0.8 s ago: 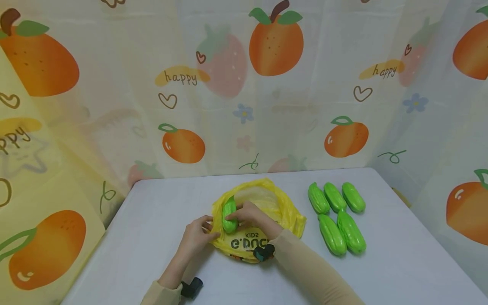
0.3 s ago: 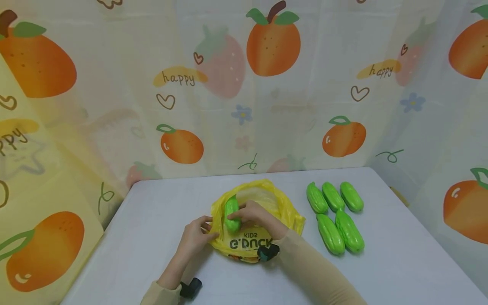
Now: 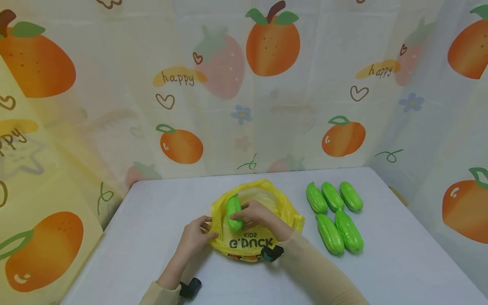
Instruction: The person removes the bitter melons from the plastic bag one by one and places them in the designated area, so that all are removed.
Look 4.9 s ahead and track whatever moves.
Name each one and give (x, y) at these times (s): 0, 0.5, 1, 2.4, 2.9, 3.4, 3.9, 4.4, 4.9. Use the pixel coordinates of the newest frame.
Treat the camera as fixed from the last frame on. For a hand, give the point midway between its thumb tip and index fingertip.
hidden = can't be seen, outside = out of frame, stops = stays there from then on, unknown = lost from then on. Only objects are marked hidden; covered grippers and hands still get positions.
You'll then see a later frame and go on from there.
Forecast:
green toy bitter melon: (235, 213) (240, 210) (247, 209) (272, 200) (282, 197) (293, 199) (304, 197) (317, 197) (333, 201)
right hand: (230, 215) (236, 212) (243, 208) (269, 199) (279, 196) (289, 197) (301, 194) (314, 197) (329, 199)

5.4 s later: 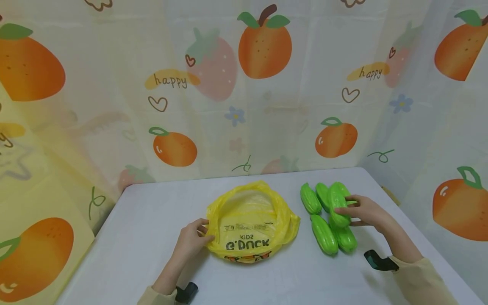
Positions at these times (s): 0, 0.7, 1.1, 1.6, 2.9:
green toy bitter melon: (339, 205) (355, 213) (360, 220) (362, 229) hidden
right hand: (335, 204) (351, 211) (356, 218) (358, 226) unknown

